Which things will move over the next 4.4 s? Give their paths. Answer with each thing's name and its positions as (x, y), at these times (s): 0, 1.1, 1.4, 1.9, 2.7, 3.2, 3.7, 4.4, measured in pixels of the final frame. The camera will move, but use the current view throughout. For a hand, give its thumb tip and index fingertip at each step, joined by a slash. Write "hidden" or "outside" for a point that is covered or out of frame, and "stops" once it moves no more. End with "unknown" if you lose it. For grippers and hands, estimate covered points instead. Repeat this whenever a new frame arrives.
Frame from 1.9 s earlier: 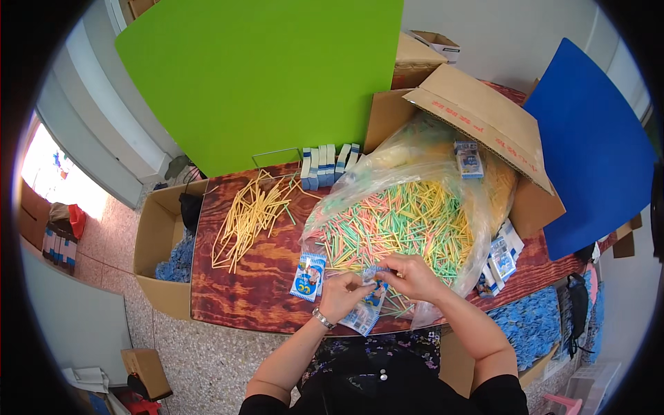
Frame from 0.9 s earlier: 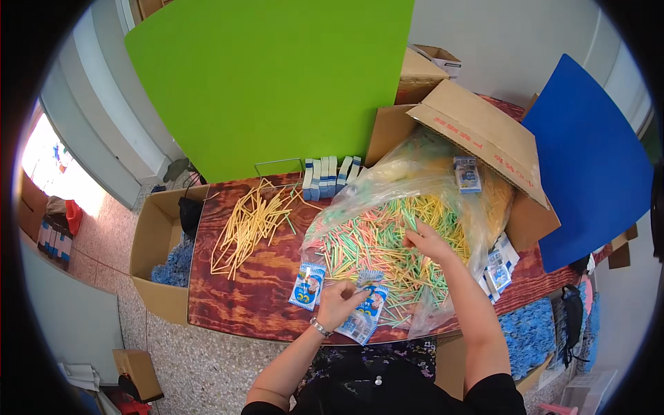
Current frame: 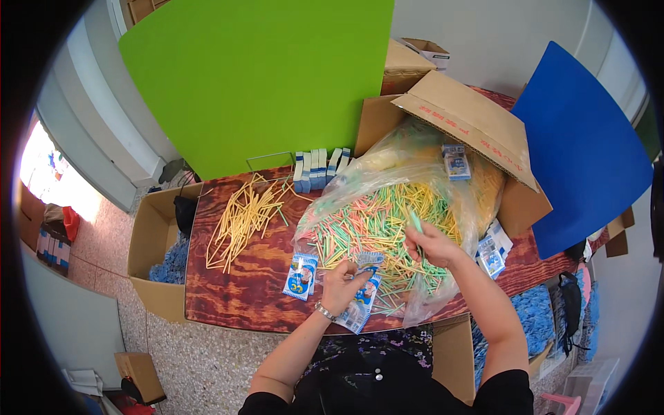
blue and white candy packet: (367, 266) (351, 271) (355, 270) (356, 274) (355, 256) (293, 285) (310, 260) (312, 256)
small bunch of pastel candy straws: (416, 225) (397, 251) (391, 258) (378, 265) hidden hidden hidden hidden
left hand: (364, 278)/(360, 270) (351, 283)/(346, 278) (354, 280)/(346, 276) (354, 281)/(352, 275) (367, 268)/(360, 255) (289, 284)/(289, 281) (312, 261)/(299, 250) (368, 290)/(363, 287)
right hand: (409, 229)/(410, 238) (405, 269)/(409, 267) (399, 265)/(402, 253) (393, 270)/(399, 260) (375, 258)/(359, 228) (374, 281)/(381, 274) (381, 275)/(371, 262) (376, 278)/(377, 271)

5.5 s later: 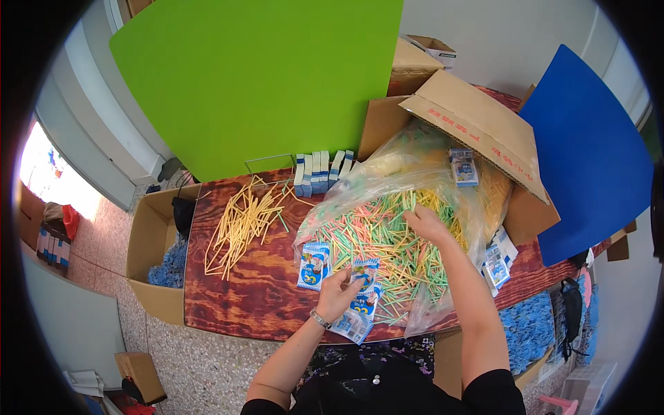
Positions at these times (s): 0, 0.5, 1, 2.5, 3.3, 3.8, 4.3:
blue and white candy packet: (364, 279) (374, 279) (365, 274) (311, 278) stops
blue and white candy packet: hidden hidden (368, 301) (363, 299) (371, 287) stops
small bunch of pastel candy straws: (412, 203) (417, 236) (388, 262) hidden hidden hidden hidden
left hand: (365, 281)/(353, 286) (371, 282)/(362, 281) (367, 277)/(360, 272) (311, 280)/(304, 268) (375, 295)/(360, 297) stops
right hand: (408, 216)/(413, 219) (414, 238)/(412, 245) (398, 273)/(406, 264) (374, 287)/(380, 282) (395, 278)/(392, 269) (437, 230)/(436, 226) (434, 227)/(437, 228)

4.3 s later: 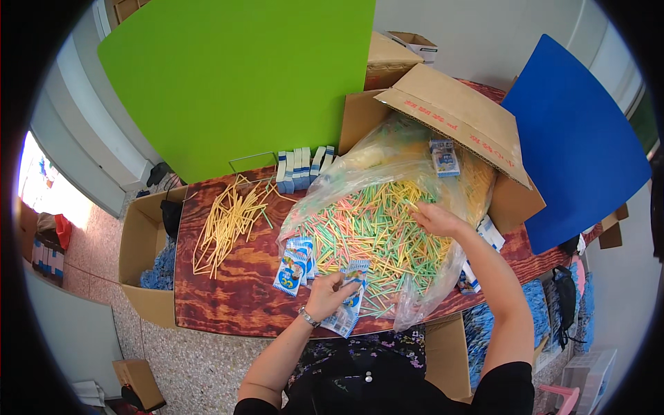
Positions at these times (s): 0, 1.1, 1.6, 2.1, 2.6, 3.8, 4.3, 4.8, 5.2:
blue and white candy packet: (355, 276) (349, 269) (351, 262) (319, 269) (289, 281) stops
blue and white candy packet: hidden (347, 294) (347, 294) (347, 294) (347, 289) (355, 283) (351, 280) (351, 279) (357, 278)
small bunch of pastel candy straws: (413, 207) (368, 254) (356, 249) hidden hidden hidden hidden hidden hidden
left hand: (357, 286)/(342, 292) (359, 279)/(350, 273) (360, 273)/(353, 258) (323, 280)/(320, 261) (291, 286)/(279, 266) (356, 293)/(343, 295) (350, 289)/(339, 294) (351, 291)/(341, 294) (357, 289)/(349, 290)
right hand: (414, 217)/(418, 219) (382, 261)/(391, 249) (378, 263)/(374, 247) (374, 256)/(370, 236) (365, 277)/(364, 269) (396, 246)/(396, 240) (403, 227)/(406, 236) (411, 225)/(412, 235) (424, 243)/(427, 243)

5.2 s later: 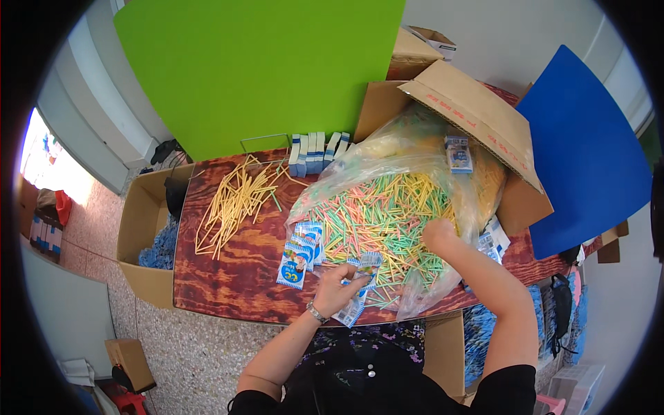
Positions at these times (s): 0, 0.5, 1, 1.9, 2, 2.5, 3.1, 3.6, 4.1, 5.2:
blue and white candy packet: (366, 267) (368, 257) (366, 261) (377, 256) (375, 258) (341, 257) (294, 270) stops
blue and white candy packet: hidden (358, 283) (358, 283) (358, 283) (358, 283) (358, 283) (354, 281) (358, 274) (360, 272) (363, 265)
small bunch of pastel candy straws: (421, 218) (408, 235) (385, 251) hidden hidden hidden hidden hidden hidden hidden
left hand: (365, 278)/(357, 278) (362, 267)/(354, 260) (359, 268)/(356, 262) (372, 268)/(369, 254) (372, 270)/(369, 255) (344, 269)/(339, 256) (294, 272)/(282, 255) (355, 278)/(351, 264) (365, 275)/(360, 272) (364, 275)/(349, 273)
right hand: (432, 237)/(435, 237) (413, 246)/(421, 244) (399, 257)/(405, 248) (403, 209)/(388, 187) (392, 224)/(380, 196) (398, 246)/(393, 233) (363, 270)/(370, 262) (374, 274)/(372, 266) (375, 273)/(375, 265) (377, 205)/(391, 200)

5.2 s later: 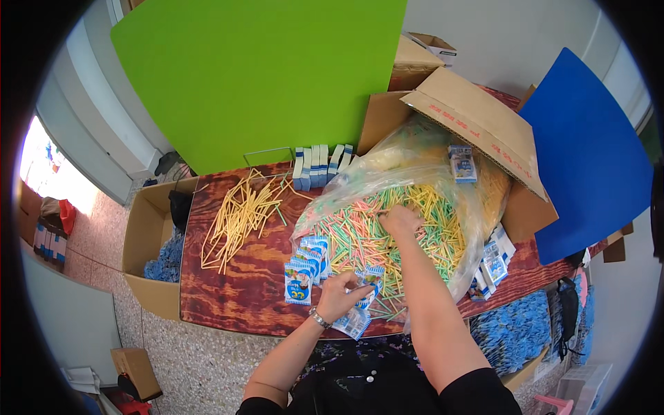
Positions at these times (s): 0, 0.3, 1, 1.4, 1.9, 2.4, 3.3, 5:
blue and white candy packet: (369, 280) (376, 281) (370, 279) (369, 279) (370, 275) (374, 278) (374, 264) (305, 285)
small bunch of pastel candy straws: hidden hidden (427, 223) (422, 236) (412, 257) (388, 271) hidden hidden
left hand: (370, 289)/(356, 288) (380, 293)/(365, 290) (372, 287)/(356, 289) (369, 287)/(360, 283) (372, 286)/(358, 281) (372, 287)/(363, 279) (383, 279)/(373, 262) (371, 296)/(365, 296)
right hand: (382, 218)/(396, 213) (381, 213)/(396, 212) (425, 227)/(417, 228) (431, 249)/(431, 246) (421, 268)/(424, 263) (409, 274)/(412, 267) (389, 250)/(378, 234) (378, 289)/(381, 280)

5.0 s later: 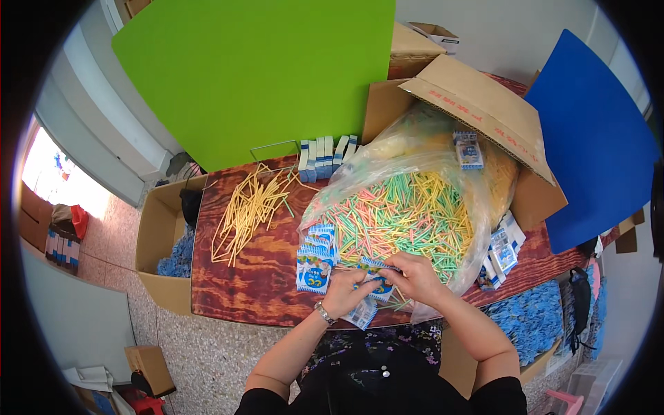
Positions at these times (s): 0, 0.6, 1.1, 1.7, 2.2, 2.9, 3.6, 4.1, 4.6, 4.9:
blue and white candy packet: (376, 277) (362, 269) (371, 270) (380, 260) (383, 259) (315, 272) stops
blue and white candy packet: hidden hidden hidden (376, 282) (376, 282) (369, 278) (371, 274) (372, 273) (368, 268) (362, 264)
small bunch of pastel candy straws: hidden hidden (430, 195) (403, 250) (395, 254) hidden hidden hidden hidden hidden
left hand: (377, 283)/(371, 283) (361, 275)/(349, 278) (372, 272)/(362, 274) (376, 268)/(365, 264) (375, 266)/(370, 256) (303, 276)/(307, 274) (357, 278)/(349, 261) (371, 275)/(367, 277) (367, 273)/(351, 278) (361, 270)/(345, 276)
right hand: (383, 276)/(387, 267) (399, 186)/(408, 185) (427, 194)/(421, 201) (407, 261)/(415, 249) (408, 265)/(417, 251) (381, 268)/(389, 257) (391, 262)/(387, 257) (376, 266)/(377, 254) (400, 191)/(407, 178) (399, 188)/(410, 178)

